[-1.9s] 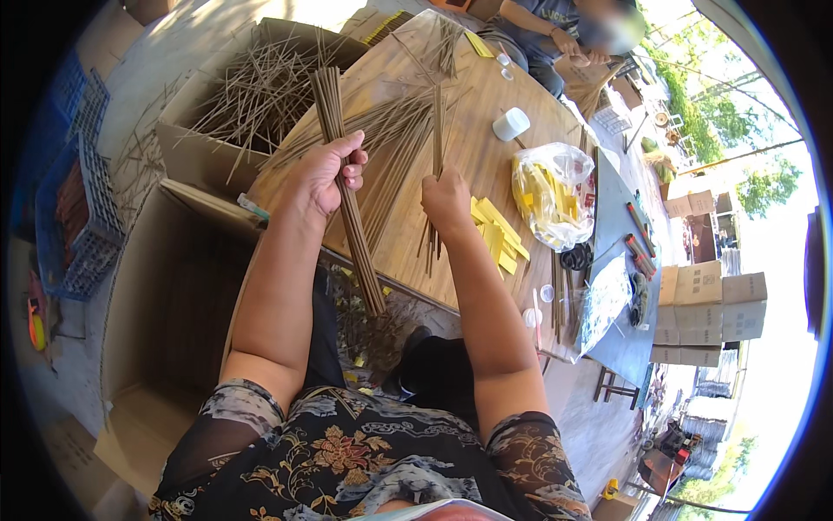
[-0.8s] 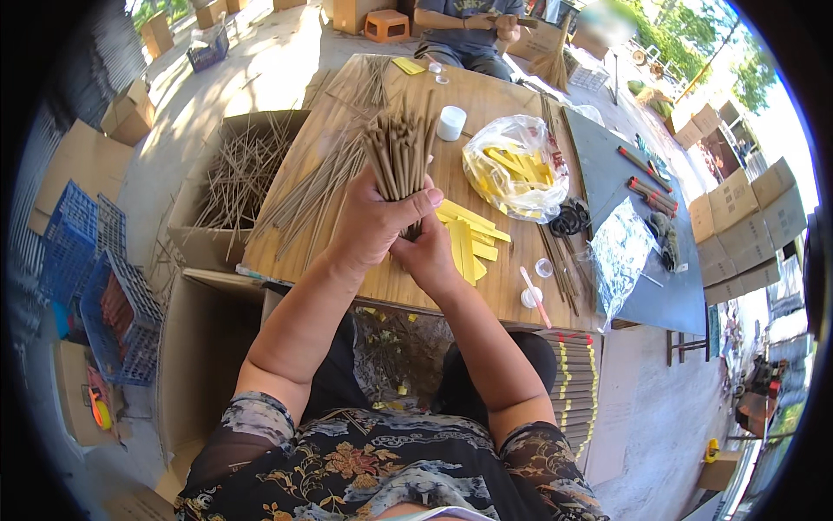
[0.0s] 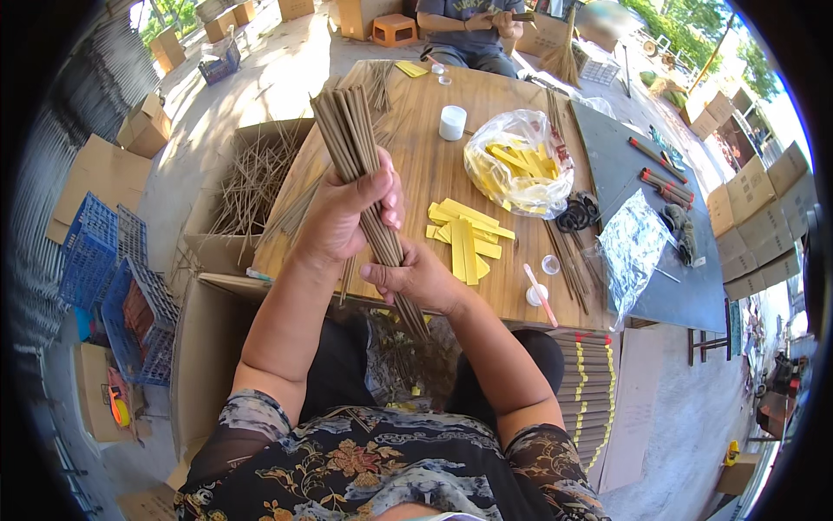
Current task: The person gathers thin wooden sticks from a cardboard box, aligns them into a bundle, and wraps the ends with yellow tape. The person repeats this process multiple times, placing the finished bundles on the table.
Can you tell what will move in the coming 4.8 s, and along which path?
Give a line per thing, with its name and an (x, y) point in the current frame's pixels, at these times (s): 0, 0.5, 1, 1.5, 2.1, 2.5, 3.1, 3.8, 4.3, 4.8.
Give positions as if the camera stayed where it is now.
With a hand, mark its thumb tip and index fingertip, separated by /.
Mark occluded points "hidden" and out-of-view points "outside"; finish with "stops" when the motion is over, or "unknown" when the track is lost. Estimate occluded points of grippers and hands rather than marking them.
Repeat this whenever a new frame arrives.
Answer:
bundle of thin wooden sticks: (374, 219) (368, 243) (368, 263) (364, 271) (352, 275) (357, 270) (352, 271) (357, 263) (349, 266) (345, 268)
left hand: (388, 169)/(386, 168) (365, 192)/(363, 201) (353, 200)/(356, 214) (350, 203)/(352, 219) (329, 200)/(339, 219) (348, 210)/(349, 221) (325, 202)/(334, 217) stops
right hand: (365, 266)/(373, 262) (373, 295)/(387, 294) (373, 296)/(384, 306) (364, 307)/(376, 313) (356, 313)/(370, 319) (356, 310)/(370, 319) (358, 316)/(375, 325) (380, 303)/(398, 301) (359, 311)/(377, 314) (354, 318)/(368, 324)

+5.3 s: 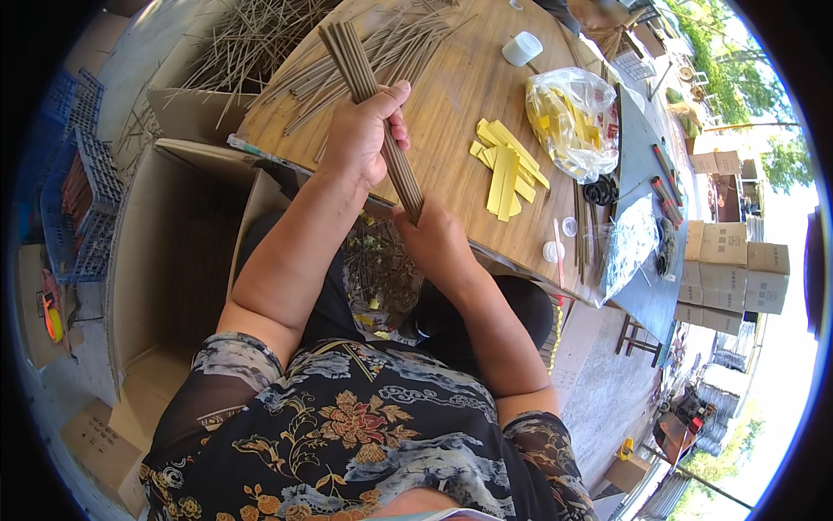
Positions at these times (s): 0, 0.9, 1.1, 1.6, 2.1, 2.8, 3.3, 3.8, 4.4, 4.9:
bundle of thin wooden sticks: (396, 159) (389, 151) (385, 151) (394, 145) (414, 119) (376, 142) (361, 135) (372, 120) (385, 101) (374, 140)
left hand: (405, 80)/(400, 96) (393, 72)/(392, 89) (384, 66)/(388, 86) (390, 73)/(400, 90) (302, 58)/(378, 50) (345, 48)/(366, 61) (322, 42)/(344, 55) unknown
right hand: (390, 215)/(407, 219) (383, 224)/(398, 227) (382, 225)/(399, 230) (399, 205)/(420, 210) (427, 183)/(447, 185) (386, 218)/(405, 210) (386, 191)/(394, 167) (450, 250)/(454, 235) (369, 182)/(387, 187) (383, 212)/(390, 219)

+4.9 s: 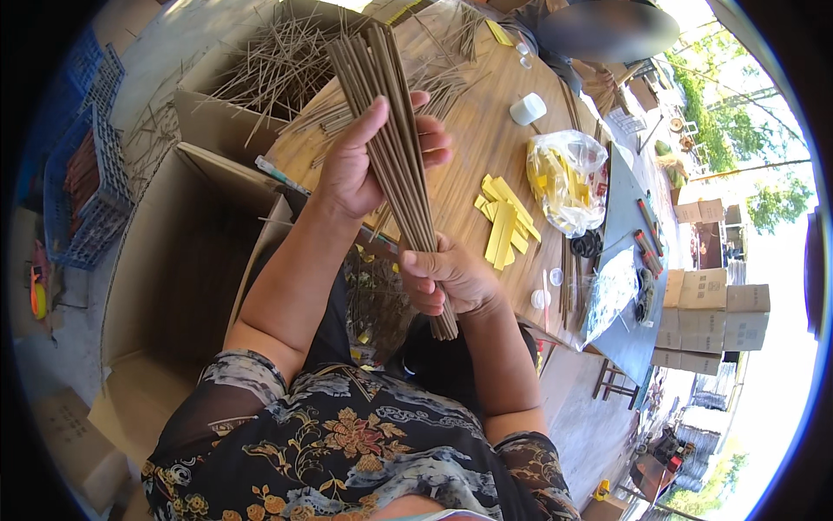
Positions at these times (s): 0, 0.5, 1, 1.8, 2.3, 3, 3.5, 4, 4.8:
bundle of thin wooden sticks: (407, 189) (408, 210) (407, 210) (392, 213) (400, 219) (464, 315) (455, 310) (441, 305) (431, 292)
left hand: (375, 95)/(418, 99) (420, 120)/(417, 140) (421, 122)/(417, 146) (382, 94)/(378, 117) (399, 105)/(389, 123) (508, 245)/(491, 268) (502, 243)/(480, 262) (486, 234)/(474, 252) (467, 176)/(447, 199)
right hand: (408, 254)/(412, 260) (392, 263)/(402, 276) (395, 257)/(405, 268) (398, 273)/(412, 276) (401, 279)/(420, 284) (426, 363)/(430, 366) (423, 351)/(441, 350) (412, 348)/(427, 346) (417, 336)/(435, 338)

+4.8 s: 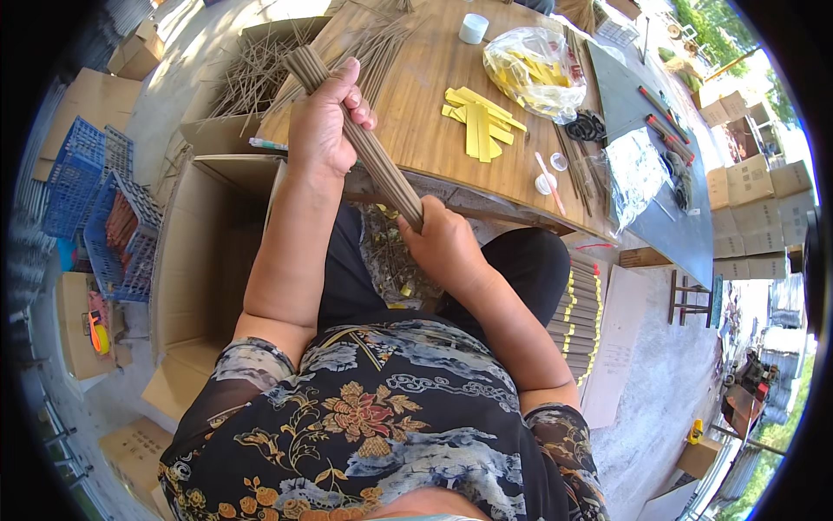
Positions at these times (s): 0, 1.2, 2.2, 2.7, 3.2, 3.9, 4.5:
bundle of thin wooden sticks: (379, 167) (363, 173) (379, 162) (372, 164) (368, 163) (359, 165) (357, 171)
left hand: (354, 61)/(350, 84) (304, 50)/(319, 51) (374, 86)/(381, 98) (365, 95)/(367, 108) (359, 89)/(356, 110) (349, 99)/(346, 117) (338, 95)/(345, 113)
right hand: (394, 224)/(417, 227) (380, 246)/(398, 251) (387, 221)/(408, 224) (387, 220)/(408, 218) (381, 224)/(401, 226) (393, 219)/(411, 213) (380, 222)/(398, 223)

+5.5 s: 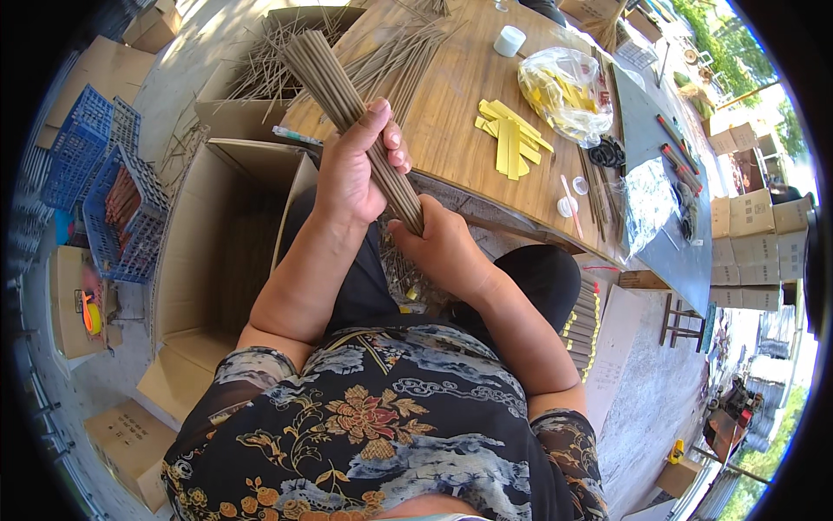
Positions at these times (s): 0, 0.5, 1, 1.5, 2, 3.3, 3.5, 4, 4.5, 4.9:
bundle of thin wooden sticks: (388, 175) (386, 181) (373, 163) (374, 160) (345, 141) (397, 163) (409, 171) (419, 188) (408, 190) (407, 180)
single thin wooden stick: hidden hidden hidden hidden (448, 217) (435, 113) stops
left hand: (379, 102)/(390, 117) (366, 104)/(379, 134) (367, 101)/(375, 138) (370, 102)/(374, 133) (303, 79)/(315, 103) (385, 78)/(386, 105) (395, 80)/(396, 108) (414, 92)/(410, 126) (399, 93)/(399, 126) (407, 87)/(403, 116)
right hand: (392, 229)/(416, 226) (385, 243)/(395, 243) (401, 211)/(419, 201) (404, 203)/(416, 200) (463, 221)/(471, 219) (396, 215)/(416, 218) (404, 226)/(421, 230) (406, 236)/(417, 251) (402, 248)/(416, 259) (407, 220)/(425, 220)

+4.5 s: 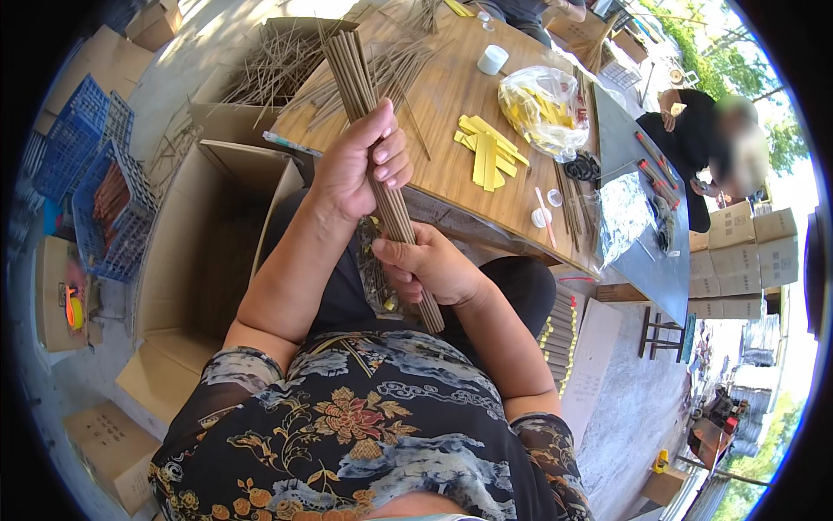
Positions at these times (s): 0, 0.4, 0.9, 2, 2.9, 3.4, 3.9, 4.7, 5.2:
bundle of thin wooden sticks: (387, 191) (387, 185) (394, 187) (393, 194) (386, 190) (412, 208) (414, 226) (406, 211) (396, 206)
left hand: (382, 102)/(381, 133) (390, 98)/(385, 125) (393, 101)/(390, 129) (391, 106)/(393, 134) (376, 111)/(378, 139) (417, 131)/(422, 152) (428, 153)/(424, 182) (414, 128)/(403, 156) (373, 99)/(376, 128)
right hand: (379, 246)/(392, 258) (385, 223)/(403, 224) (383, 235)/(398, 247) (381, 246)/(394, 254) (374, 251)/(394, 262) (394, 262)/(407, 268) (402, 265)/(421, 271) (401, 248)/(423, 250) (396, 259)/(410, 272)

